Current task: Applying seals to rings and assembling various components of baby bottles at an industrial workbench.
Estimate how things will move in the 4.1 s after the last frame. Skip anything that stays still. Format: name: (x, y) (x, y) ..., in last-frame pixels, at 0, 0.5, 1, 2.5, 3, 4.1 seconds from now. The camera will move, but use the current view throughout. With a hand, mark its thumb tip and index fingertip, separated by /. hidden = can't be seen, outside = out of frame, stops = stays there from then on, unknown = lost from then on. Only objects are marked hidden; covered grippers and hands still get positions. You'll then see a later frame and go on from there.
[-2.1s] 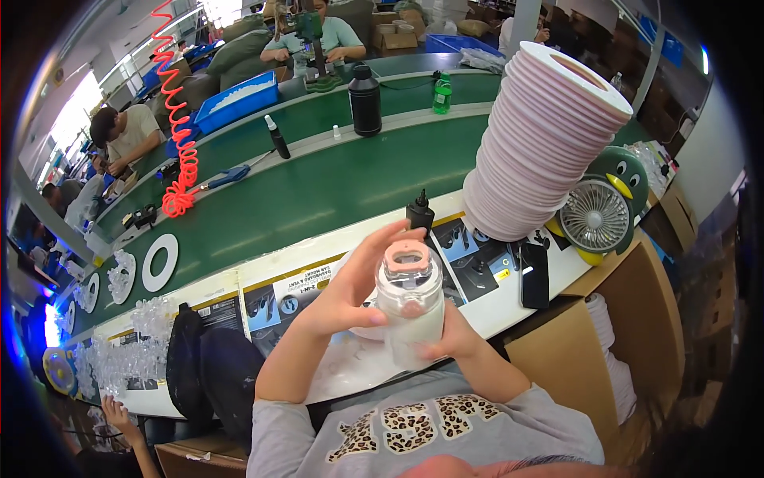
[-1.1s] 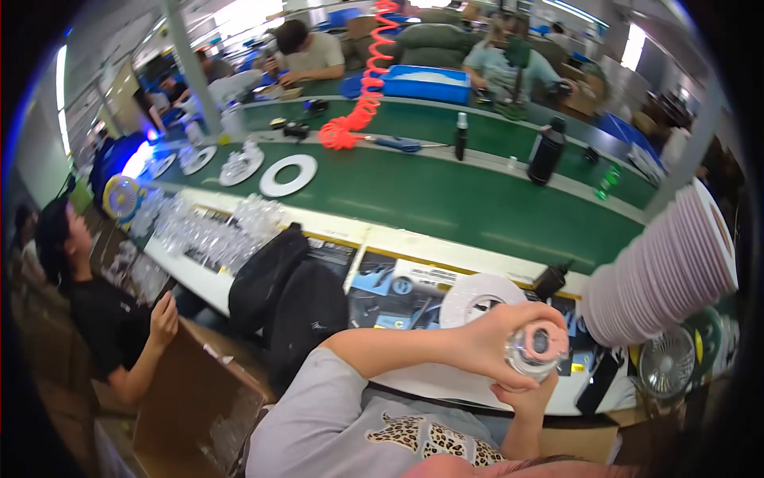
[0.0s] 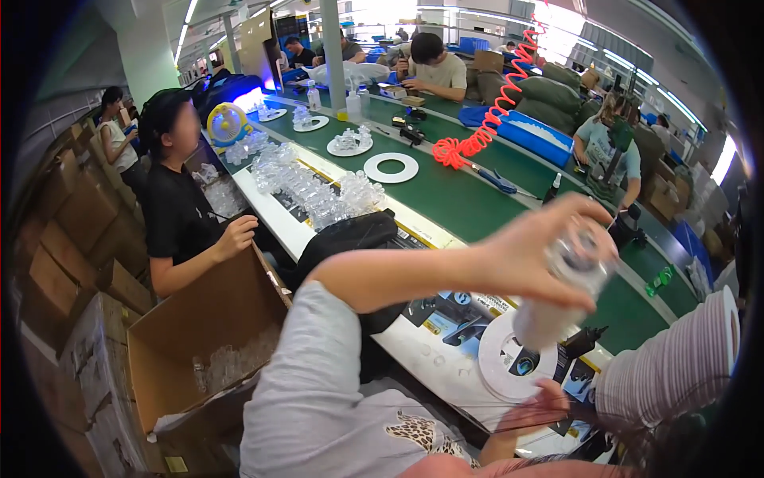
clear bottle with pink lid and white drink: (563, 284) (277, 173) (267, 192) (276, 206) (291, 193) (291, 193)
left hand: (576, 312)/(603, 222) (286, 147)/(254, 126) (276, 167)/(247, 158) (277, 187)/(253, 178) (431, 202)/(431, 166) (474, 252)/(487, 245)
right hand: (524, 401)/(550, 388) (451, 372)/(449, 372) (454, 371)/(453, 369) (452, 374)/(452, 371) (455, 374)/(454, 377) (457, 371)/(458, 376)

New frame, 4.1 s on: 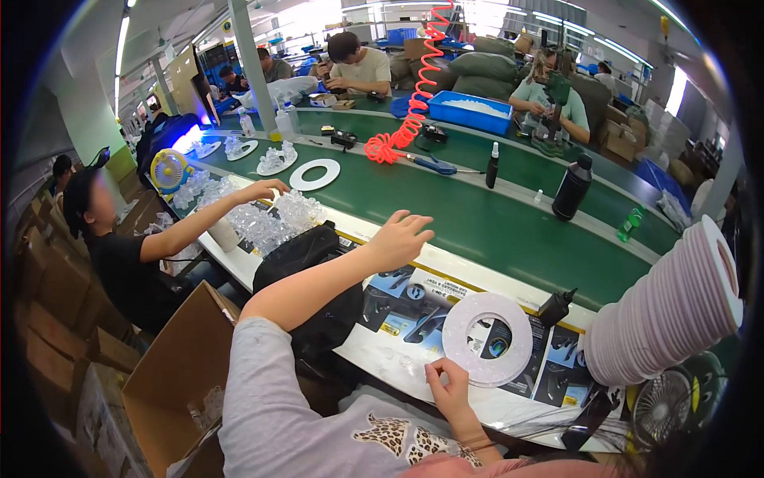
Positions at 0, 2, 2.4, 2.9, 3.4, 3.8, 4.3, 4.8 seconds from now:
black smartphone: (586, 422) (586, 422) (594, 412) (592, 412) (602, 419) (631, 414) (640, 415) (630, 417)
left hand: (419, 245)/(430, 234) (478, 256)/(482, 256) stops
right hand: (427, 369)/(429, 373) (538, 405)/(543, 400) (578, 421)/(609, 415) (574, 419)/(605, 419) (581, 418)/(617, 429) (615, 403)/(644, 432) (625, 403)/(649, 433) (608, 424)/(632, 433)

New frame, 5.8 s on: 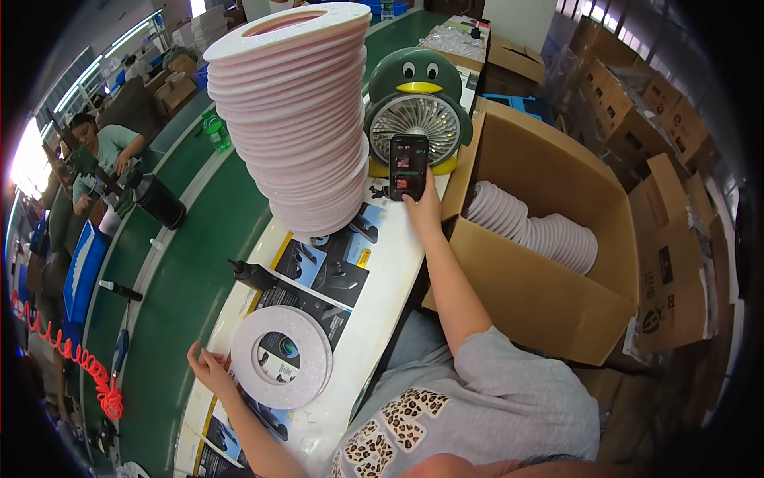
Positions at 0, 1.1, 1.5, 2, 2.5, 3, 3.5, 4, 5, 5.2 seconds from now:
right hand: (405, 197)/(428, 166) (403, 184)/(426, 167) (404, 180)/(425, 166) (409, 191)/(425, 170) (410, 186)/(425, 169) (398, 182)/(419, 169) (411, 176)/(420, 168) (410, 181)/(418, 171) (405, 192)/(425, 168) (400, 189)/(421, 168)

